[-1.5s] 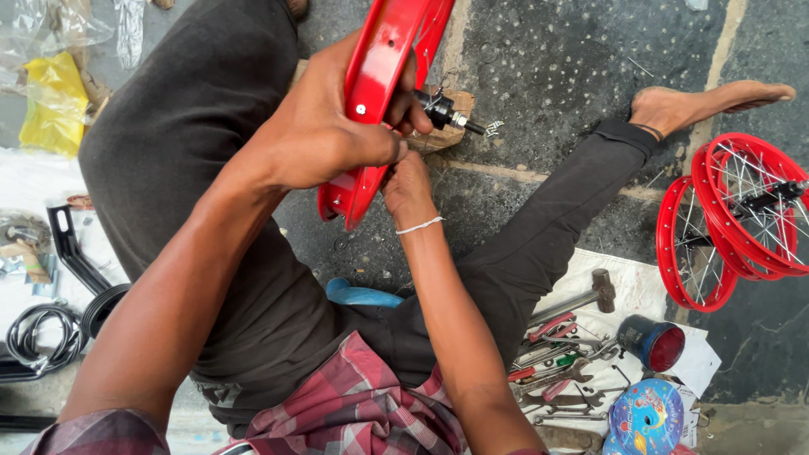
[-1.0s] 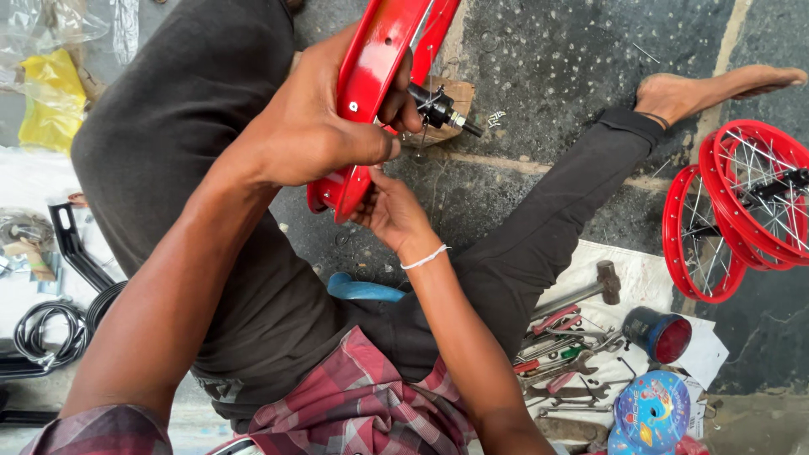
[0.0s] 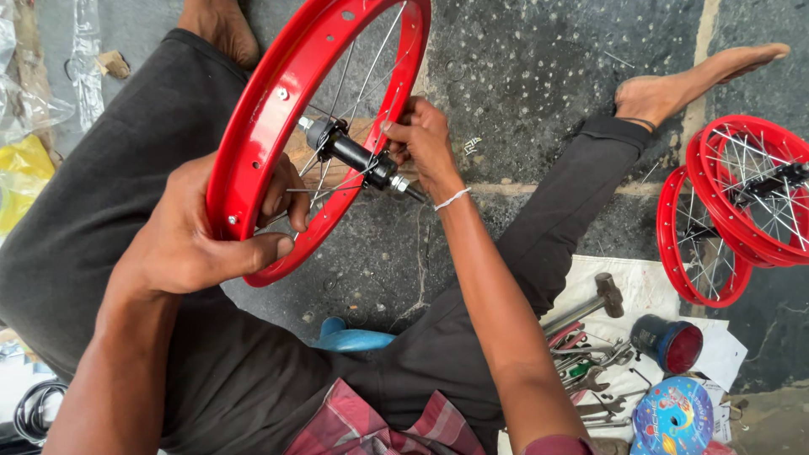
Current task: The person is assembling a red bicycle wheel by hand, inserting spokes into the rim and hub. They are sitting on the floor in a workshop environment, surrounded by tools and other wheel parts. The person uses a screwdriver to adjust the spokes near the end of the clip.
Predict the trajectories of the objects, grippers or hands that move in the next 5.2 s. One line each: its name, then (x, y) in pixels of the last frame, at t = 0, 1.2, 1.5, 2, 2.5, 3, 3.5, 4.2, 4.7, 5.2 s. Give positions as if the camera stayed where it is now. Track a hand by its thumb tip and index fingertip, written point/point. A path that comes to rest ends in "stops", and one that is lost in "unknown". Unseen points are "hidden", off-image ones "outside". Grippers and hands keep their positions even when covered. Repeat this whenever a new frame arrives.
red spoked bicycle wheel: (331, 139) (343, 145) (327, 146) (323, 150) (321, 154) (293, 167) (297, 164) (300, 164) (312, 140) (266, 198)
small silver spoke nipple: hidden hidden hidden hidden (428, 105) hidden hidden (314, 166) (289, 170) (264, 174)
left hand: (274, 251)/(265, 212) (346, 241)/(353, 136) (343, 248)/(351, 139) (346, 245)/(333, 133) (343, 246)/(340, 141) (344, 249)/(339, 159) (345, 242)/(340, 155) (348, 225)/(341, 140) (351, 212)/(352, 129) (304, 268)/(301, 172)
right hand: (386, 125)/(388, 116) (475, 171)/(479, 164) (474, 172)/(481, 164) (477, 165)/(477, 161) (449, 112)/(440, 83) (312, 174)/(297, 133) (321, 177)/(327, 161) (320, 166)/(329, 152) (325, 148)/(339, 136) (318, 202)/(316, 172)

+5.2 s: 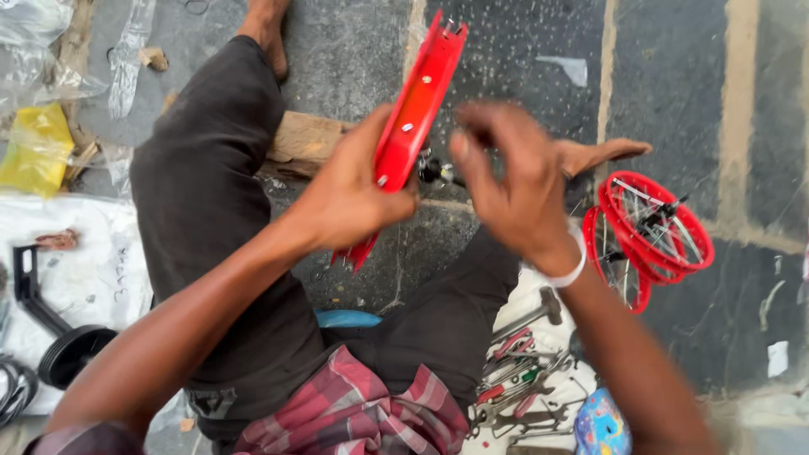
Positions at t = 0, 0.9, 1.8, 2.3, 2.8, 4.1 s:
red spoked bicycle wheel: (402, 145) (389, 250) (405, 251) (407, 257) (407, 260) (412, 247)
left hand: (419, 200)/(427, 133) (394, 208)/(402, 224) (396, 220)/(415, 196) (426, 240)/(425, 220) (415, 249)/(413, 218) (384, 222)/(386, 199)
right hand: (444, 153)/(447, 132) (385, 278)/(382, 290) (421, 259)/(403, 266) (420, 267)/(414, 266) (424, 261)/(409, 264) (409, 264)/(399, 255)

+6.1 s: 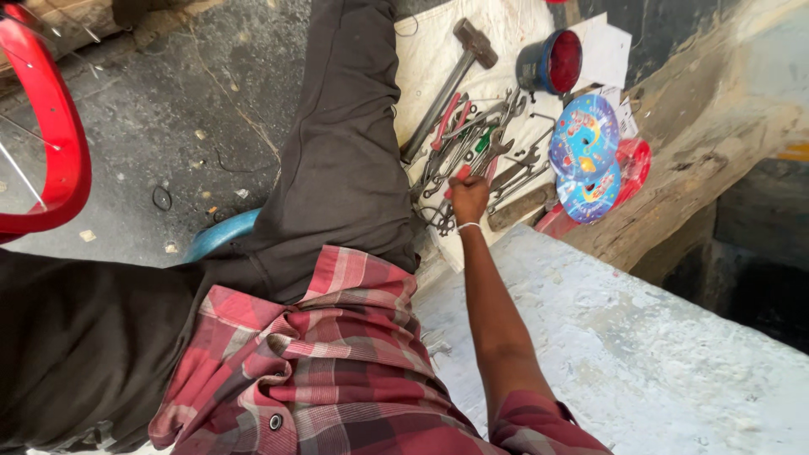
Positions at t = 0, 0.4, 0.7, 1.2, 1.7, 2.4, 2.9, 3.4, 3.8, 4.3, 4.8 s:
red spoked bicycle wheel: hidden outside (53, 15) outside outside (18, 35) (20, 41) (14, 41) (31, 43) stops
red-handled screwdriver: (465, 172) (549, 7) hidden hidden hidden outside outside outside outside outside outside
right hand: (457, 178)/(467, 181) (551, 26)/outside unknown

